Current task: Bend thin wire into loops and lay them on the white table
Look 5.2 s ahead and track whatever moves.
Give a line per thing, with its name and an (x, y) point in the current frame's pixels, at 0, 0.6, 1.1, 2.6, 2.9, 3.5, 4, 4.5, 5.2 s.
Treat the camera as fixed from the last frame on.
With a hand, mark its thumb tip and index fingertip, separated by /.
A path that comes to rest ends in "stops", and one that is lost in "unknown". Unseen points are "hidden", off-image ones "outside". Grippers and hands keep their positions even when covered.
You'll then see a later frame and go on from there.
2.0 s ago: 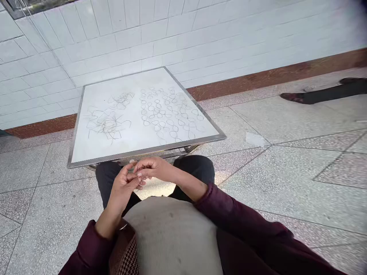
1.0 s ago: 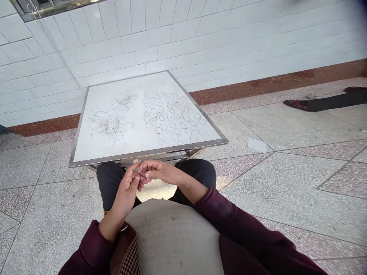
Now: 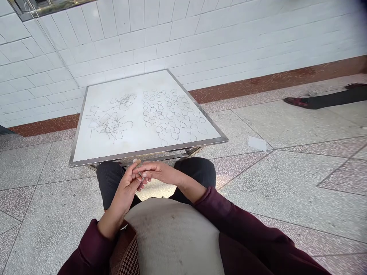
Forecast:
right hand: (142, 175)/(134, 173) (141, 167)/(139, 167) (142, 168)/(140, 166) (144, 166)/(142, 168) (144, 168)/(137, 166) (147, 172)/(135, 171) (147, 170)/(136, 170) (145, 168)/(138, 167) (150, 168)/(145, 168)

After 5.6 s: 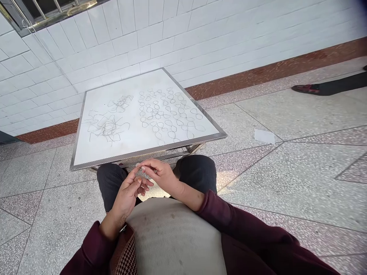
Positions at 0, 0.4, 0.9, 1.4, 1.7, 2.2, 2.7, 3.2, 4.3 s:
thin wire piece: (141, 173) (141, 173) (140, 174) (137, 176) (137, 175) (136, 176) (136, 176) (138, 172) (137, 181)
left hand: (141, 177)/(143, 166) (143, 176)/(146, 170) (142, 177)/(140, 164) (136, 174)/(137, 164) (134, 173)/(136, 165) (133, 174)/(137, 168) (134, 173)/(137, 167) (136, 177)/(133, 168) (141, 185)/(139, 170)
right hand: (143, 167)/(138, 167) (142, 168)/(135, 167) (140, 170)/(139, 172) (141, 175)/(134, 173) (141, 176)/(138, 178) (139, 178)/(138, 183) (140, 178)/(137, 182) (141, 174)/(140, 173) (138, 181)/(135, 182)

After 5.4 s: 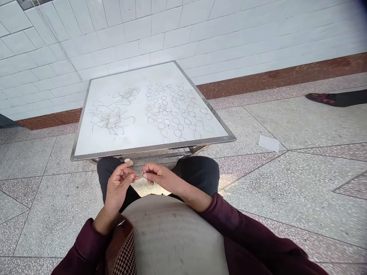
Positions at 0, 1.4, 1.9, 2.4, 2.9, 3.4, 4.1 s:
thin wire piece: (139, 176) (140, 175) (143, 176) (145, 178) (144, 175) (144, 180) (148, 177)
left hand: (134, 173)/(131, 163) (137, 173)/(131, 161) (143, 174)/(137, 159) (145, 176)/(140, 162) (141, 172)/(138, 161) (143, 178)/(151, 170) (146, 175)/(153, 163)
right hand: (142, 175)/(145, 177) (140, 175)/(144, 176) (143, 172)/(145, 174) (145, 174)/(147, 178) (145, 175)/(147, 178) (148, 183)/(149, 185) (149, 179)/(149, 181)

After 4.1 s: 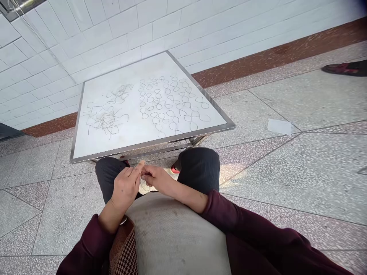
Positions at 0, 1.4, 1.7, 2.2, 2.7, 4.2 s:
thin wire piece: (141, 174) (139, 180) (135, 185) (134, 183) (138, 178) (135, 178)
left hand: (139, 173)/(144, 161) (139, 181)/(135, 169) (134, 184)/(132, 173) (131, 181)/(133, 176) (135, 176)/(137, 172) (140, 183)/(133, 165)
right hand: (143, 177)/(143, 178) (137, 179)/(141, 180) (135, 183)/(136, 183) (136, 182)/(136, 179) (138, 175)/(141, 175) (134, 173)/(129, 176)

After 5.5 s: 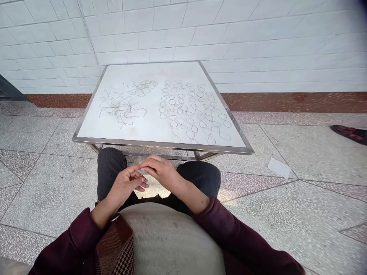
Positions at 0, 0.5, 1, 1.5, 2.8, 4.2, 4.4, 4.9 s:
left hand: (148, 176)/(146, 169) (143, 172)/(140, 164) (143, 173)/(140, 165) (143, 180)/(141, 165) (140, 171)/(137, 157) stops
right hand: (142, 167)/(138, 169) (144, 176)/(138, 167) (141, 174)/(140, 175) (139, 175)/(143, 177) (140, 164)/(139, 171) (142, 173)/(139, 168) (142, 173)/(138, 167) (145, 168)/(143, 164)

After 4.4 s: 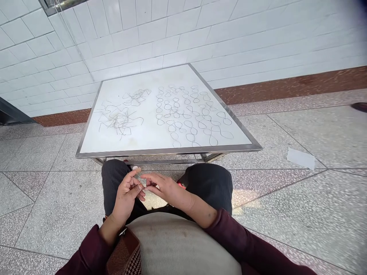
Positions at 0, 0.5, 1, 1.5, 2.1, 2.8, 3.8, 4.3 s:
left hand: (143, 183)/(139, 169) (143, 184)/(138, 170) (145, 186)/(141, 173) (145, 186)/(141, 173) (140, 182)/(142, 175) (144, 184)/(144, 181) (140, 184)/(136, 179) (137, 183)/(134, 177)
right hand: (145, 186)/(140, 180) (147, 181)/(144, 176) (148, 178)/(147, 182) (148, 177)/(147, 181) (149, 175)/(147, 178) (147, 178)/(145, 176) (144, 185)/(143, 186) (142, 189)/(142, 186)

